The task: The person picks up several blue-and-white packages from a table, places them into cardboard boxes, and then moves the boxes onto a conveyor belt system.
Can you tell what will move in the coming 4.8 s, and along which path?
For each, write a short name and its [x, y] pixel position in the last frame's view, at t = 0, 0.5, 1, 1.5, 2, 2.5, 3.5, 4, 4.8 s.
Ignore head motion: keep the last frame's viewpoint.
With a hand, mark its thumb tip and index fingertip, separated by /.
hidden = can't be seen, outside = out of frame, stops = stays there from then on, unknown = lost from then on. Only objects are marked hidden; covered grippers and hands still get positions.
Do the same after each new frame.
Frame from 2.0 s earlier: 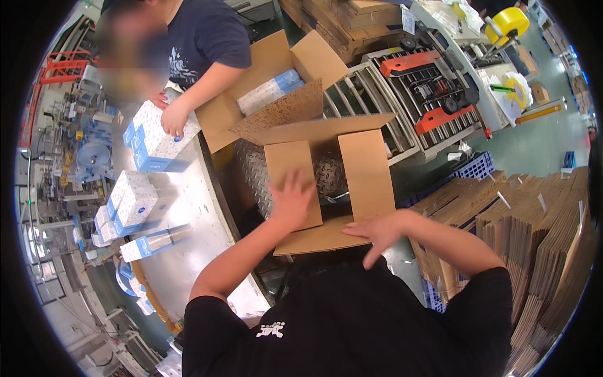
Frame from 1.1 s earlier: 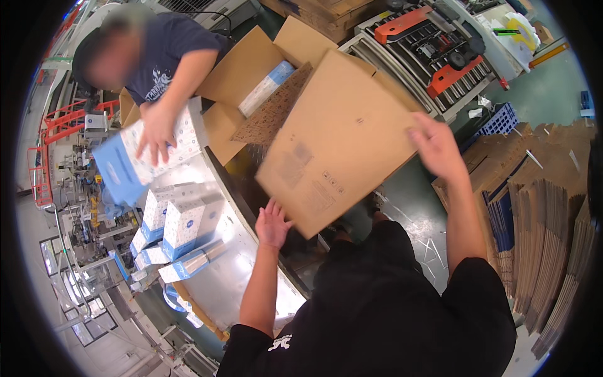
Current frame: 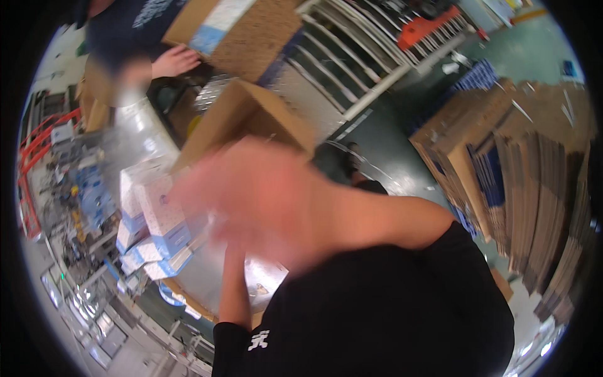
cardboard box with navy panel: [243, 123] [254, 134] [251, 141] [248, 145] [261, 145] stops
blue-and-white tissue package: hidden hidden hidden hidden [161, 279] [161, 279] [154, 279] [182, 269] [175, 291]
blue-and-white tissue package: hidden hidden hidden hidden [164, 238] [164, 238] [164, 238] [183, 239] [186, 255]
blue-and-white tissue package: hidden hidden hidden hidden [170, 213] [170, 213] [170, 213] [190, 217] [175, 220]
left hand: [249, 221]/[245, 204] [252, 209]/[253, 200] [251, 212]/[252, 200] [258, 228]/[238, 219] [293, 319]/[296, 321] [309, 316]/[315, 320] [171, 247]/[158, 256] [213, 257]/[188, 257] [167, 275]/[177, 258]
right hand: [228, 228]/[194, 182] [412, 251]/[405, 237] [401, 244]/[398, 241] [414, 220]/[407, 219] [263, 167]/[260, 173] [237, 185]/[237, 190] [214, 178]/[202, 162] [193, 219]/[167, 191] [145, 223]/[170, 209]

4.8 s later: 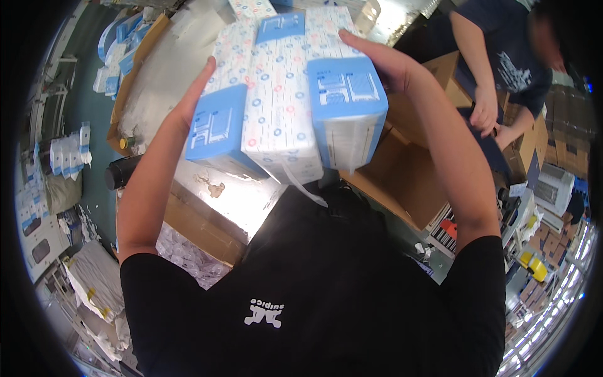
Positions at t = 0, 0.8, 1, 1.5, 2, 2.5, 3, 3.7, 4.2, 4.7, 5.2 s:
blue-and-white tissue package: [224, 99] [483, 166] [499, 194] [415, 193] [418, 171] [419, 204] [421, 212] [413, 210] [377, 185] [380, 172] [375, 168]
blue-and-white tissue package: [281, 99] [456, 179] [469, 217] [432, 192] [407, 176] [390, 166] [376, 165] [381, 168] [388, 157] stops
blue-and-white tissue package: [341, 85] [486, 220] [488, 262] [414, 156] [386, 138] [397, 143] stops
left hand: [217, 57]/[248, 68] [396, 137]/[413, 71] [461, 203]/[515, 144] [385, 159]/[406, 147] [363, 157]/[379, 143] [387, 152]/[392, 147] [368, 168]/[368, 160] [370, 160]/[370, 160] [382, 152]/[382, 150] [370, 139]/[379, 133] [339, 136]/[346, 122]
right hand: [341, 34]/[332, 61] [429, 237]/[453, 222] [409, 239]/[423, 225] [394, 246]/[399, 250] [412, 191]/[429, 161] [442, 227]/[454, 212] [444, 237]/[457, 222] [442, 234]/[448, 218] [400, 219]/[404, 187] [393, 206]/[396, 171] [379, 182]/[374, 155]

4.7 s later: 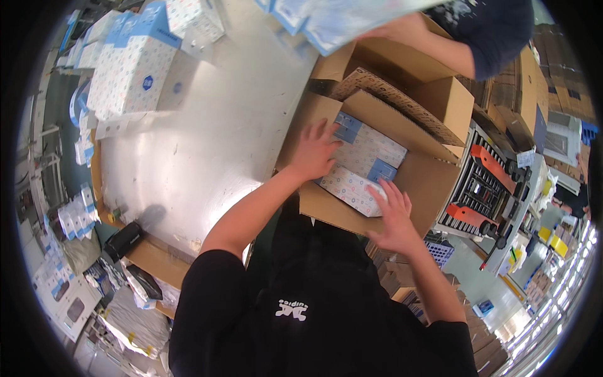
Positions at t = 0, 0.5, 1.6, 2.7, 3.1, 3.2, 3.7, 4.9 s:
blue-and-white tissue package: [351, 191] [353, 179] [327, 195] [327, 195] hidden hidden hidden hidden
blue-and-white tissue package: [137, 71] [137, 71] [167, 114] [160, 157] [175, 189] [175, 195] [204, 194] [379, 170]
blue-and-white tissue package: hidden hidden hidden [173, 101] [337, 120] [364, 135] [357, 208] [357, 208]
left hand: [332, 156]/[341, 146] [291, 167]/[292, 151] [199, 239]/[193, 235] [177, 170]/[165, 130] [178, 205]/[186, 174] [179, 211]/[188, 180] [195, 224]/[170, 181] [133, 168]/[133, 148]
right hand: [371, 228]/[367, 189] [360, 193]/[347, 167] [231, 82]/[192, 55] [200, 98]/[187, 71] [368, 95]/[349, 106] [401, 117]/[374, 118] [348, 222]/[364, 173] [372, 201]/[373, 187]

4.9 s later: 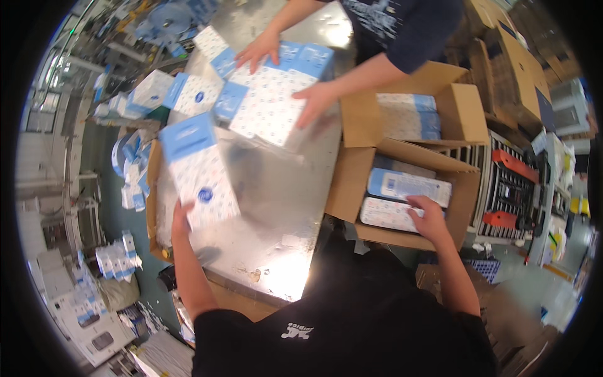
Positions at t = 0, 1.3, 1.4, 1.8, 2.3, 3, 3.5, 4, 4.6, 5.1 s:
cardboard box with navy panel: [403, 196] [438, 201] [447, 203] [471, 204] [498, 186] [539, 210] [539, 210] hidden hidden hidden
cardboard box: hidden hidden hidden hidden hidden hidden hidden hidden [408, 203] [426, 202]
blue-and-white tissue package: [409, 187] [427, 203] [427, 203] hidden hidden hidden hidden hidden hidden hidden
blue-and-white tissue package: [200, 172] [433, 178] [433, 178] hidden hidden hidden hidden hidden hidden hidden
left hand: [192, 209]/[190, 193] [369, 179]/[363, 173] [375, 183]/[373, 185] [437, 193]/[446, 177] [446, 176]/[432, 161] [483, 209]/[477, 202] [374, 233]/[376, 229] [462, 290]/[490, 262] [411, 187]/[406, 180] [376, 170]/[372, 127]
right hand: [408, 211]/[406, 199] [466, 218]/[472, 214] [452, 227]/[463, 212] [452, 221]/[472, 203] [491, 170]/[499, 166] [521, 225]/[526, 217] unknown

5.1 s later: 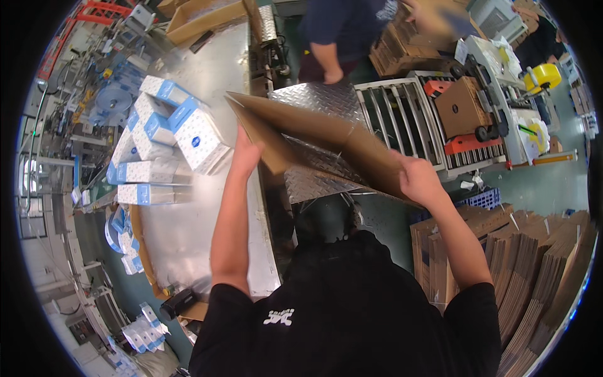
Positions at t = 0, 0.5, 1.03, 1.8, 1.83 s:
cardboard box: [325, 151] [410, 183] [347, 169] [383, 160] [385, 161]
left hand: [269, 145]/[255, 116] [378, 186]/[389, 155] [308, 140]/[297, 111] [289, 168]/[296, 161] [297, 165]/[303, 158]
right hand: [405, 175]/[398, 154] [429, 244]/[418, 217] [404, 178]/[406, 165] [395, 187]/[393, 163] [384, 189]/[382, 165]

